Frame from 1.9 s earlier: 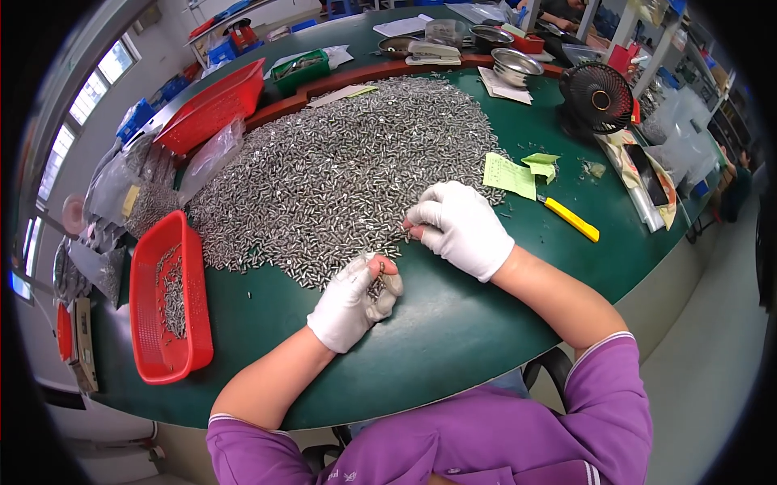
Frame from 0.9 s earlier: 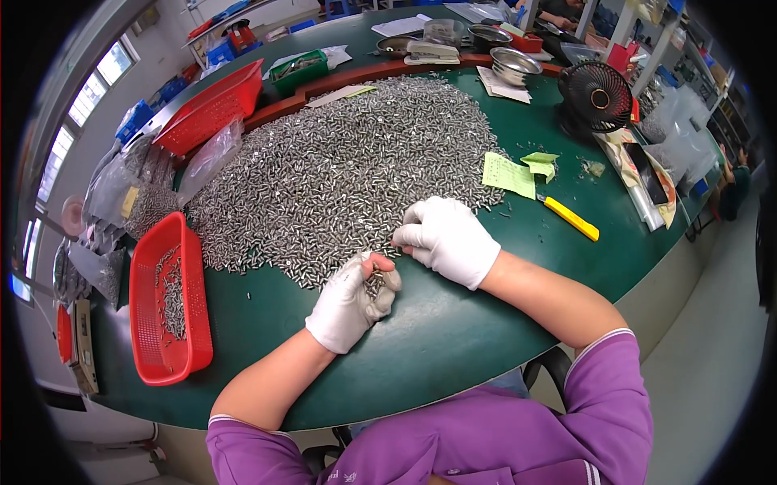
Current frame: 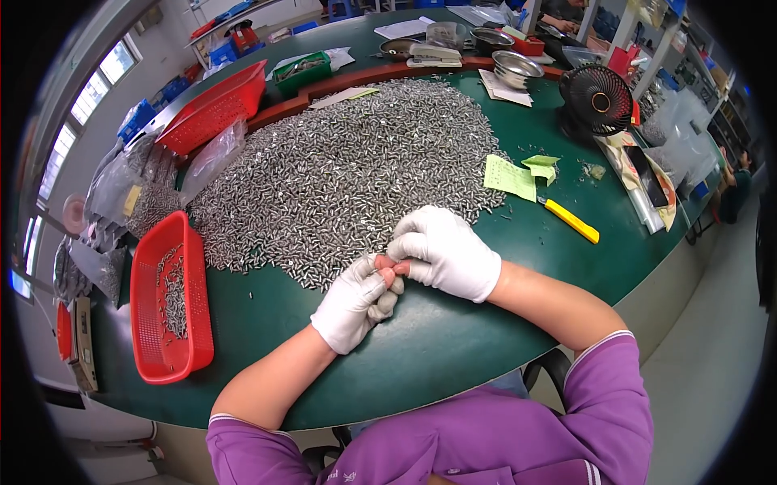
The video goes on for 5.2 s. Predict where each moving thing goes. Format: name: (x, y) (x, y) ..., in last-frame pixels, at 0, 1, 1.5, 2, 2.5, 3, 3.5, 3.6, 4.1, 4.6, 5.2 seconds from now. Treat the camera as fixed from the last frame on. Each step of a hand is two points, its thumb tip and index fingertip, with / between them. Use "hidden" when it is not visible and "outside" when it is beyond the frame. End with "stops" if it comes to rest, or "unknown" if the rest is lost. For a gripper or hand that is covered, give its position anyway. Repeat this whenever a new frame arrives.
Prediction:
left hand: (386, 266)/(393, 273) (372, 257)/(381, 263) (383, 264)/(393, 272) (375, 258)/(395, 268) (392, 271)/(400, 275) (373, 258)/(394, 270) (386, 270)/(392, 269) (386, 270)/(394, 269) (375, 257)/(390, 268) (388, 270)/(397, 272) (377, 264)/(388, 274)
right hand: (398, 269)/(393, 258) (404, 262)/(402, 252) (399, 276)/(397, 258) (441, 260)/(433, 257) (401, 279)/(399, 263) (406, 266)/(404, 257) (397, 268)/(394, 257) (406, 247)/(402, 238) (427, 246)/(430, 239) (402, 278)/(398, 262) (436, 233)/(436, 228)

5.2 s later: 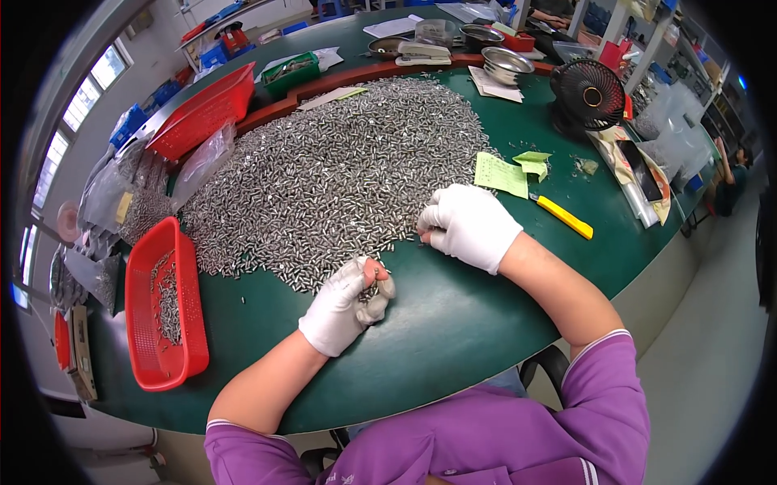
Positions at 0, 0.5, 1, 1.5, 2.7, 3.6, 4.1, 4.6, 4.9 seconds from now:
right hand: (427, 233)/(428, 228) (451, 191)/(454, 189) (428, 235)/(426, 236) (402, 257)/(401, 246) (393, 263)/(392, 251) (394, 262)/(396, 248) (409, 232)/(405, 225) (407, 251)/(408, 244) (397, 263)/(395, 249)

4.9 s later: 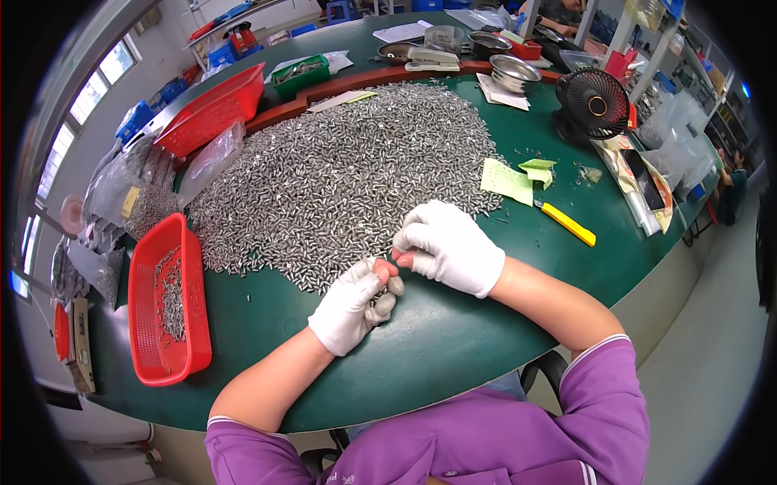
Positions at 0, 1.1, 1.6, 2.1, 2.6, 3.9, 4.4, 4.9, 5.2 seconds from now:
right hand: (402, 266)/(401, 252) (400, 280)/(395, 267) (401, 288)/(399, 275) (393, 276)/(394, 275) (395, 275)/(394, 260) (465, 181)/(463, 174) (421, 247)/(423, 239) (400, 256)/(395, 250) (409, 264)/(405, 257)

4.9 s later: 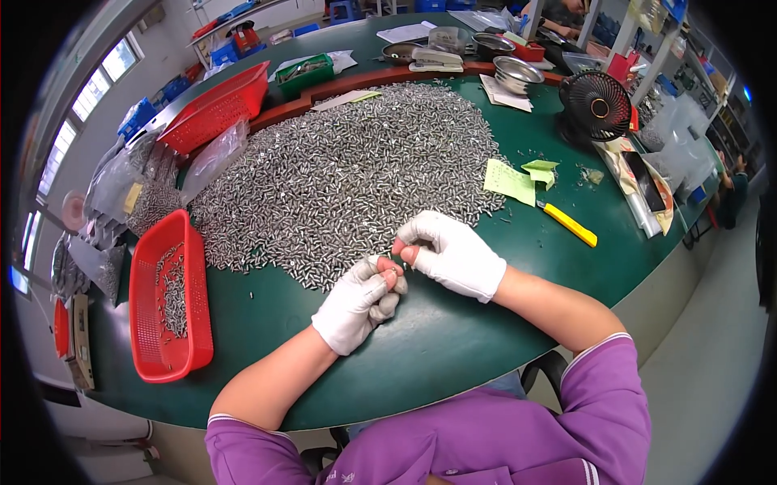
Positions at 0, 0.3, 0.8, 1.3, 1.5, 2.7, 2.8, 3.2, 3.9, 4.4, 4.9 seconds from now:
handful of small metal pins: (378, 302) (375, 286) (364, 282) (378, 302) (376, 300) (379, 291) (377, 288) (376, 286) (376, 293) (377, 297) (375, 286)
left hand: (389, 272)/(394, 269) (372, 259)/(389, 269) (359, 256)/(371, 264) (391, 277)/(394, 270) (386, 269)/(394, 270) (382, 264)/(392, 269) (377, 261)/(392, 270) (372, 260)/(390, 265) (379, 265)/(387, 265) (388, 268)/(393, 275) (373, 260)/(389, 266)
right hand: (404, 255)/(398, 248) (412, 263)/(409, 255) (403, 278)/(404, 268) (393, 270)/(396, 262) (409, 244)/(407, 238) (411, 243)/(406, 237) (415, 242)/(409, 235) (413, 254)/(414, 245) (418, 256)/(421, 251) (407, 257)/(402, 246) (407, 253)/(409, 246)

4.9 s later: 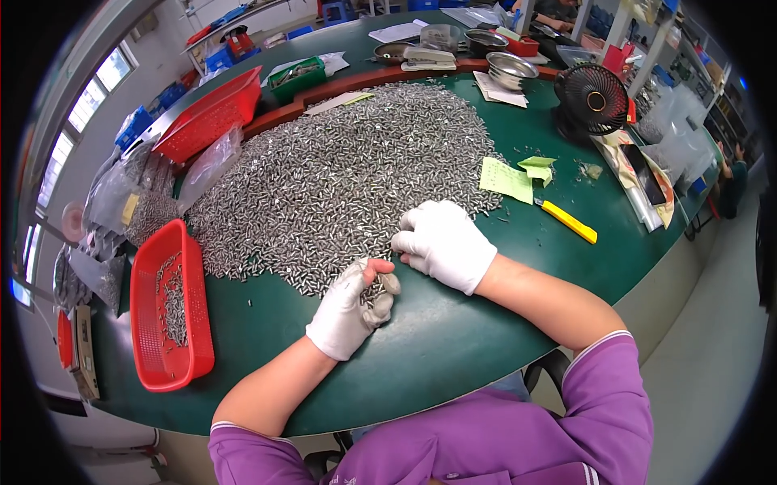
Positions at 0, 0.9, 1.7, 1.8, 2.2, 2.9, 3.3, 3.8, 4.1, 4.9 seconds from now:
left hand: (369, 264)/(386, 270) (368, 263)/(383, 271) (386, 276)/(392, 276) (387, 277)/(393, 277) (374, 269)/(386, 275) (383, 271)/(389, 275) (373, 265)/(383, 274) (380, 274)/(387, 277) stops
right hand: (405, 256)/(406, 249) (406, 254)/(401, 248) (398, 274)/(398, 260) (396, 277)/(394, 262) (414, 244)/(410, 235) (397, 271)/(395, 257) (399, 256)/(400, 245) (393, 276)/(391, 260) (401, 260)/(398, 250) (401, 270)/(402, 259)

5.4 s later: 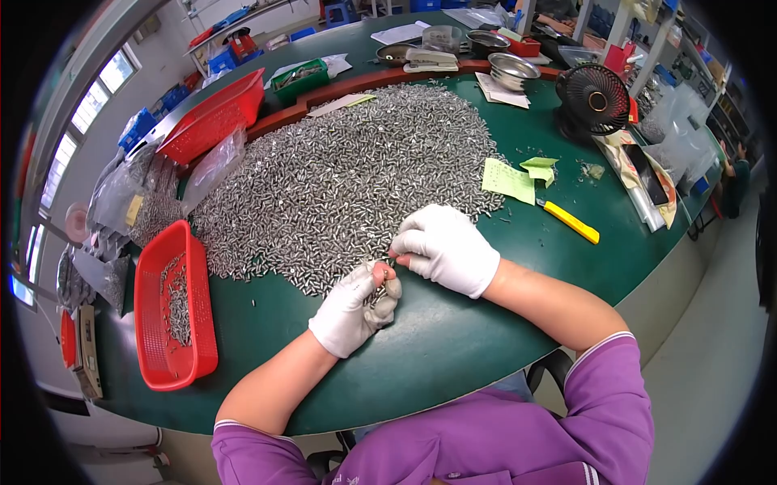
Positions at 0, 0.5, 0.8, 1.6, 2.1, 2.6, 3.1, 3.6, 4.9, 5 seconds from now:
right hand: (400, 265)/(399, 255) (401, 261)/(401, 250) (394, 276)/(391, 263) (421, 248)/(425, 240) (421, 253)/(424, 249) (400, 279)/(398, 263) (419, 245)/(421, 239) (398, 279)/(396, 264) (395, 276)/(393, 266) (407, 250)/(402, 241)

